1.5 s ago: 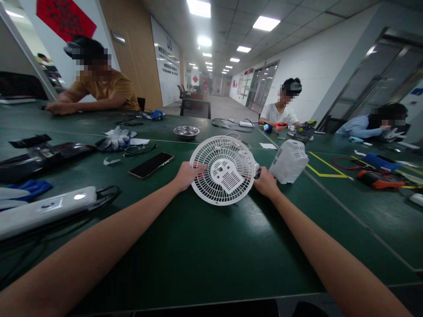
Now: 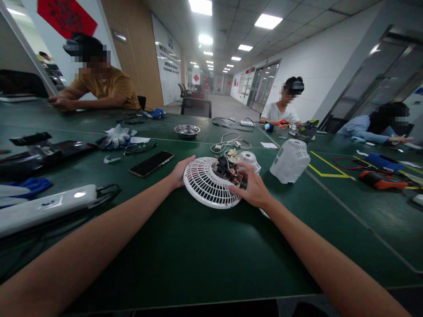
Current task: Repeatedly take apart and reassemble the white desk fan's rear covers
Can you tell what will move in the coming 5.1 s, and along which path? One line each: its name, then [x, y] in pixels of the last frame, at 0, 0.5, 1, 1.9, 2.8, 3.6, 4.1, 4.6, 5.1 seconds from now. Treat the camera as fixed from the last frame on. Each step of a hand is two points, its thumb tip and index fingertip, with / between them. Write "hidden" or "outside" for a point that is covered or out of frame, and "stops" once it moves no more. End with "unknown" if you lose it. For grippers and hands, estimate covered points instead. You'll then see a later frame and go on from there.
white fan grille with motor: [213, 180] [215, 185] [215, 186] [215, 195] [215, 194] [221, 191] [221, 192] [221, 191] [221, 186]
small white vented motor cover: [249, 161] [247, 164] [236, 158] [227, 172] [226, 171] [227, 172] [227, 174] [227, 172] [230, 170]
left hand: [197, 157]/[205, 162] [202, 164]/[206, 165] [204, 164]/[206, 165] [218, 187]/[221, 172] [218, 187]/[222, 167] [222, 192]/[222, 152] [221, 190]/[223, 155] [221, 192]/[223, 156] [216, 176]/[217, 155]
right hand: [230, 188]/[236, 165] [247, 177]/[255, 160] [242, 170]/[248, 155] [233, 185]/[235, 158] [230, 187]/[234, 158] [236, 193]/[233, 160] [236, 193]/[232, 162] [236, 194]/[232, 163] [232, 185]/[238, 158]

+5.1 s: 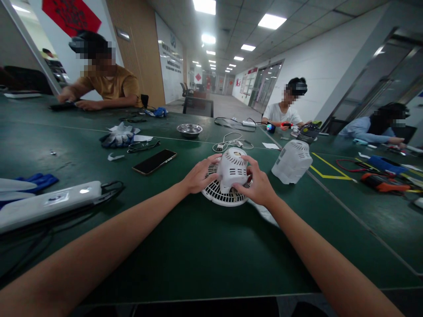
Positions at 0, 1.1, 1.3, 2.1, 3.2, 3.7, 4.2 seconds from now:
white fan grille with motor: [224, 185] [231, 170] [235, 162] [230, 171] stops
small white vented motor cover: [233, 169] [257, 157] hidden hidden [274, 170] stops
large white plastic housing: [292, 162] [292, 162] [292, 162] [292, 162] [294, 160] [285, 148] hidden
left hand: [219, 175]/[220, 154] [207, 161]/[206, 152] [207, 158]/[209, 155] [214, 167]/[212, 169] stops
right hand: [235, 184]/[241, 157] [248, 169]/[269, 148] [254, 165]/[241, 165] unknown

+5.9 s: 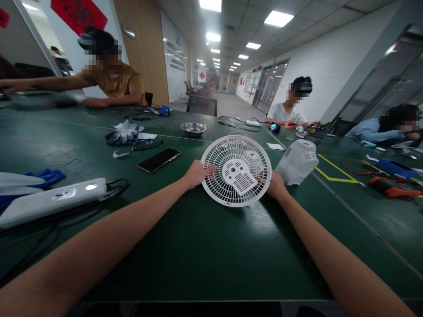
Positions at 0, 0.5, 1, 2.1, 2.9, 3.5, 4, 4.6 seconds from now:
white fan grille with motor: [236, 171] [236, 168] [231, 176] [225, 181] [225, 182] [224, 192] stops
small white vented motor cover: hidden [255, 161] [255, 161] [259, 161] [241, 157] [238, 169] stops
left hand: [217, 167]/[216, 171] [216, 163]/[214, 169] [198, 147]/[211, 161] [211, 161]/[211, 159] [213, 163]/[213, 157] [227, 178]/[227, 164] [227, 183]/[228, 171] [226, 187]/[228, 169]

